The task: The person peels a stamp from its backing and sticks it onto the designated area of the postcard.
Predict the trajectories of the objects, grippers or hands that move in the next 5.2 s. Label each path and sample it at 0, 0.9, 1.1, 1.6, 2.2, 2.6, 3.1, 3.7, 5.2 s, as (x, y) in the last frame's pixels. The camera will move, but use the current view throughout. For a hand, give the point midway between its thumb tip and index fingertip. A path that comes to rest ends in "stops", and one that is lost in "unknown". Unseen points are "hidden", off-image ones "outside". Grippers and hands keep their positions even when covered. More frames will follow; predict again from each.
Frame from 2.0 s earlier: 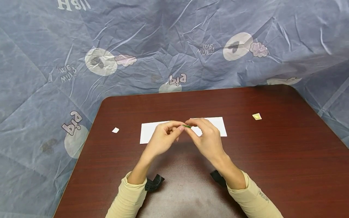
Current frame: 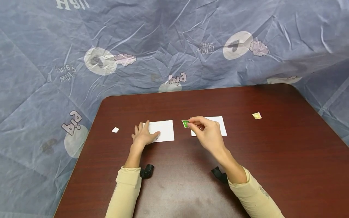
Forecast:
green stamp: (185, 124) (184, 122) (182, 123) (178, 121) (172, 119) (170, 121) (169, 122) stops
right hand: (191, 124) (189, 124) (188, 123) (183, 122) (177, 119) (175, 120) (172, 123) (172, 121) (172, 120)

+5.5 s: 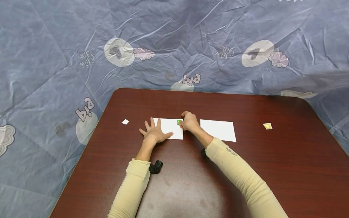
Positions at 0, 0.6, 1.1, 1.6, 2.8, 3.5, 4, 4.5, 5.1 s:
right hand: (184, 119) (185, 118) (185, 119) (186, 115) (186, 113) (187, 114) (187, 116) (186, 116) (187, 113)

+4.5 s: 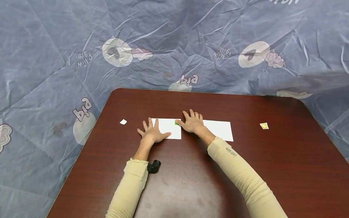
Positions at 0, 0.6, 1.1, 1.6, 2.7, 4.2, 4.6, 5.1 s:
yellow stamp: (264, 126) (264, 126) (264, 126) (264, 126) hidden (242, 116) (211, 120) (195, 118)
right hand: (184, 116) (185, 113) (184, 116) (193, 112) (255, 113) (251, 116) (219, 120) (201, 114)

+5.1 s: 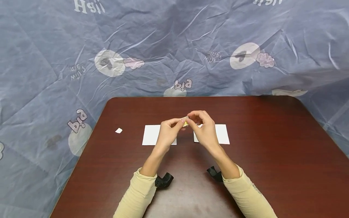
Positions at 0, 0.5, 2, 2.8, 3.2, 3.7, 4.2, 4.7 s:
right hand: (191, 118) (189, 117) (188, 122) (188, 122) (189, 123) (195, 124) (194, 127) (193, 123)

